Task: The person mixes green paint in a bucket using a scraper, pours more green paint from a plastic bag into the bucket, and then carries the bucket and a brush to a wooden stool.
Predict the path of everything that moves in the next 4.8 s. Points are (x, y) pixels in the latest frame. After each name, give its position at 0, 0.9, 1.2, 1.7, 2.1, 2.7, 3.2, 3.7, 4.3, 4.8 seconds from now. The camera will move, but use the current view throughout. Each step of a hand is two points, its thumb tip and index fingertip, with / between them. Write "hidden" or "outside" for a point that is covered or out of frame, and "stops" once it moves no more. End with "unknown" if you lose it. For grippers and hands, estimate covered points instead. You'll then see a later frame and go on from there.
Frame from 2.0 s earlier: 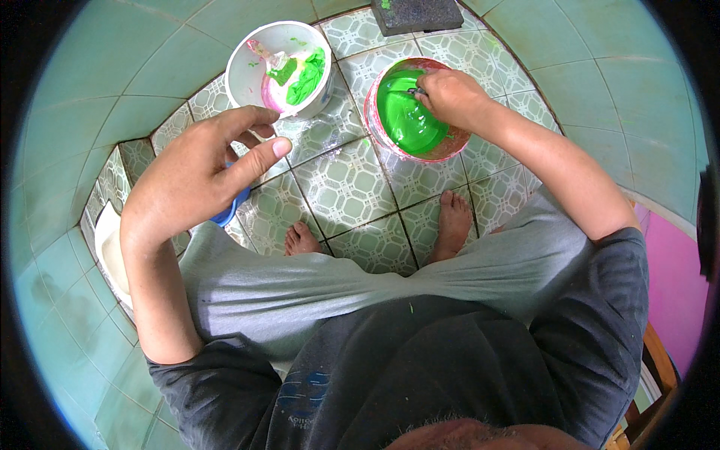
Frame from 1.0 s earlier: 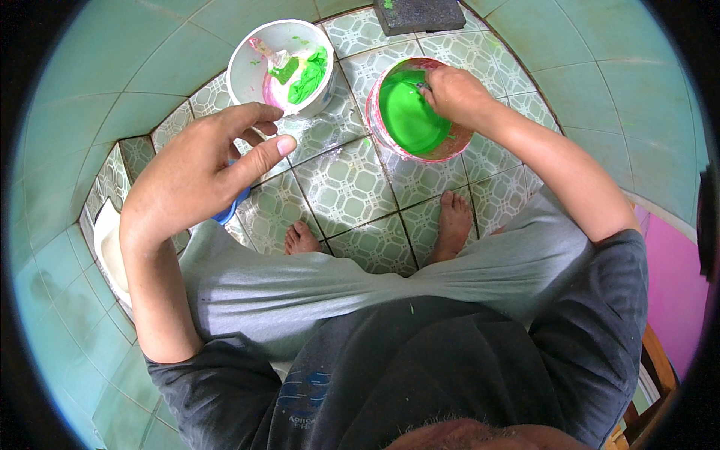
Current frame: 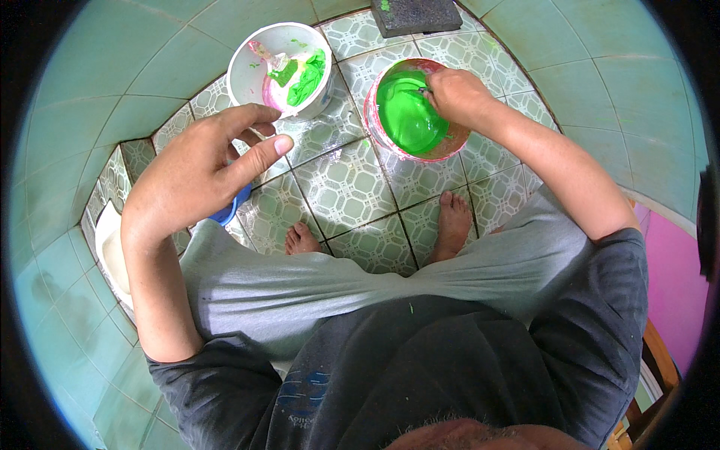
paint scraper with dark handle: (423, 91) (401, 124) (412, 134) (409, 102) (431, 111) (432, 92) (436, 87) (430, 97) (453, 80) (457, 77)
right hand: (435, 95)/(439, 93) (408, 131)/(410, 120) (418, 137)/(422, 127) (417, 104)/(426, 96) (439, 113)/(447, 105) (443, 84)/(451, 78) (453, 82)/(453, 73) (440, 98)/(448, 91) (480, 71)/(482, 69) (495, 72)/(487, 63)

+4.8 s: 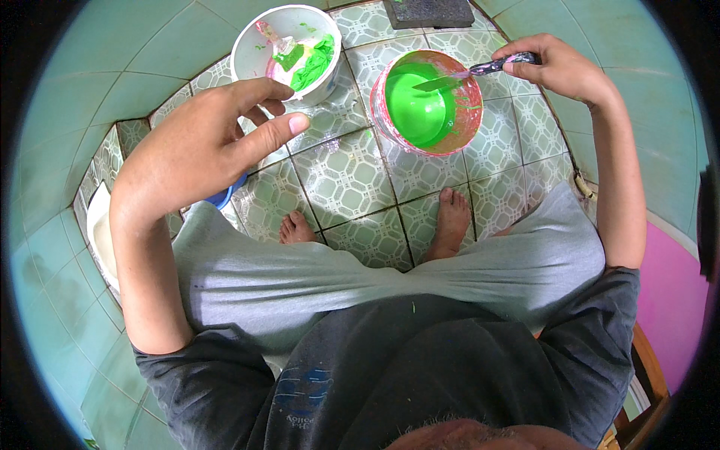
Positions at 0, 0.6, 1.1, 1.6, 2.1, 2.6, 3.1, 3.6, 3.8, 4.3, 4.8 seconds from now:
paint scraper with dark handle: (469, 72) (442, 85) (408, 95) (432, 91) (439, 96) (442, 83) (452, 71) (428, 122) (427, 123) (440, 93) (458, 76)
right hand: (508, 70)/(500, 61) (456, 86)/(466, 81) (418, 104)/(419, 93) (439, 100)/(445, 90) (443, 105)/(450, 95) (453, 82)/(458, 75) (454, 78)/(465, 72) (436, 119)/(440, 111) (436, 119)/(438, 108) (449, 94)/(454, 86) (485, 57)/(492, 67)

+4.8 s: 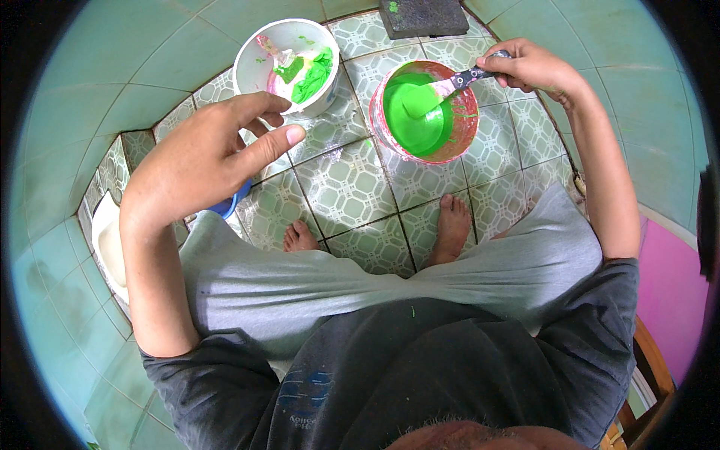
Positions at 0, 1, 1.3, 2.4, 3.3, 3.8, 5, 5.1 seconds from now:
paint scraper with dark handle: (452, 84) (364, 48) (253, 36) (165, 63) (289, 33) (378, 57) (372, 71) (367, 74)
white and pink paintbrush: (281, 57) (281, 57) (281, 57) (273, 64) (429, 34) (474, 63) (466, 67) (468, 66)
left hand: (297, 133)/(283, 117) (298, 66)/(293, 24) (257, 18)/(239, 12) (141, 34)/(133, 52) (231, 12)/(231, 12) (322, 33)/(320, 38) (338, 56)/(325, 55) (337, 58)/(324, 56)
right hand: (478, 64)/(485, 74) (368, 19)/(400, 4) outside (265, 58)/(285, 49) (476, 19)/(464, 22) (493, 55)/(482, 57) stops

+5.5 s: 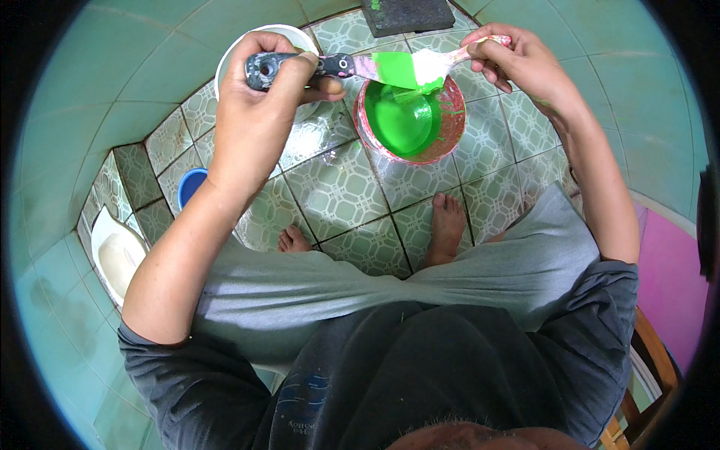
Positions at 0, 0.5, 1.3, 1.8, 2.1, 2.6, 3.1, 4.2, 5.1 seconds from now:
paint scraper with dark handle: (347, 65) (347, 72) (360, 87) (357, 88) (361, 86) (364, 88) (381, 123) (384, 126) (256, 68)
white and pink paintbrush: (446, 60) (446, 63) (428, 74) (440, 71) (416, 87) (418, 87) (464, 63) (445, 74) (437, 83)
left hand: (311, 54)/(296, 55) (318, 58)/(304, 60) (338, 78)/(324, 75) (334, 74)/(320, 74) (339, 73)/(325, 72) (342, 74)/(328, 73) (362, 150)/(385, 123) (337, 167)/(380, 137) (259, 68)/(249, 59)
right hand: (475, 46)/(463, 48) (473, 48)/(466, 54) (457, 64)/(455, 59) (455, 66)/(461, 62) (428, 90)/(434, 80) (430, 89)/(439, 82) (491, 58)/(481, 54) (458, 71)/(453, 61) (453, 77)/(451, 70)

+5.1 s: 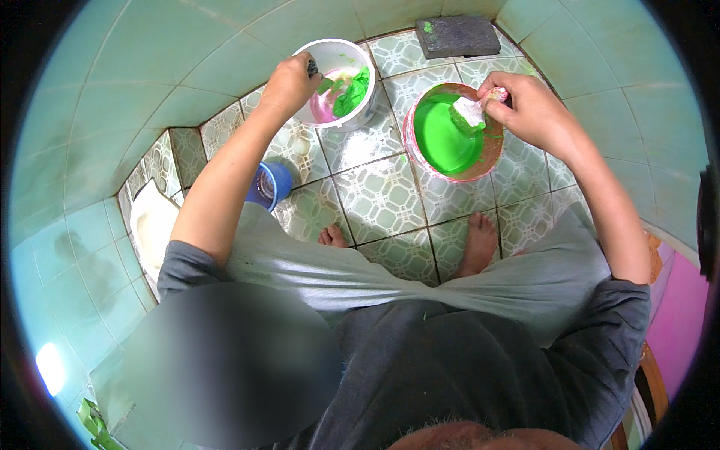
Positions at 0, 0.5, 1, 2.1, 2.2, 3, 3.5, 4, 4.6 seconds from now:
paint scraper with dark handle: (316, 77) (316, 76) (336, 57) stops
white and pink paintbrush: (477, 108) (480, 108) (482, 111) (491, 97) (487, 91) hidden hidden hidden hidden
red bucket of green paint: (452, 133) (452, 133) (456, 133) (514, 93) (527, 85) hidden hidden hidden hidden
left hand: (319, 77)/(309, 67) (299, 66)/(283, 56) (396, 141)/(394, 141) (469, 154)/(451, 107) (472, 158)/(457, 105) unknown
right hand: (491, 104)/(491, 97) (496, 105)/(494, 99) (500, 108)/(499, 103) (503, 136)/(508, 126) (506, 137)/(509, 127) unknown

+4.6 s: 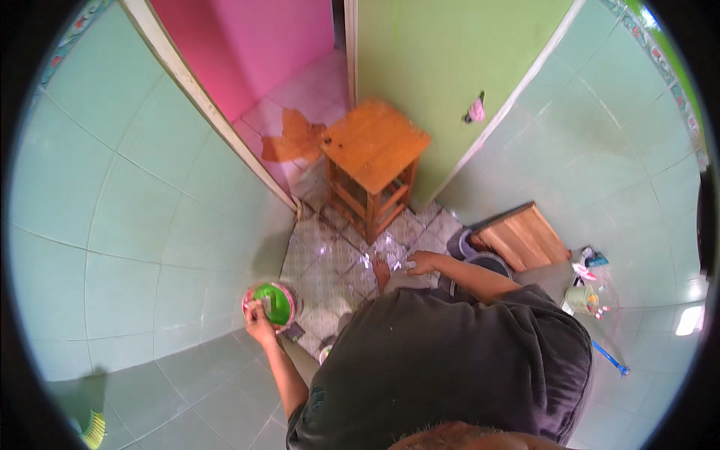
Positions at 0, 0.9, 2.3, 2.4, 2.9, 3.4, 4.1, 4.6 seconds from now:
white and pink paintbrush: (260, 304) (260, 323) (259, 330) (260, 330) (255, 337) (253, 310) (255, 204) (265, 155)
red bucket of green paint: (272, 307) (279, 324) (272, 333) (273, 334) (269, 339) (268, 315) (266, 203) (275, 162)
left hand: (257, 302)/(257, 301) (259, 320)/(260, 322) (257, 327)/(257, 329) (257, 329)/(258, 331) (256, 332)/(256, 334) (253, 307)/(252, 307) (254, 203)/(254, 204) (262, 153)/(261, 154)
right hand: (407, 274)/(410, 266) (395, 318)/(399, 311) (370, 306)/(379, 299) (370, 310)/(378, 303) (349, 328)/(350, 325) (356, 288)/(358, 286) (393, 140)/(406, 126) (395, 143)/(406, 128)

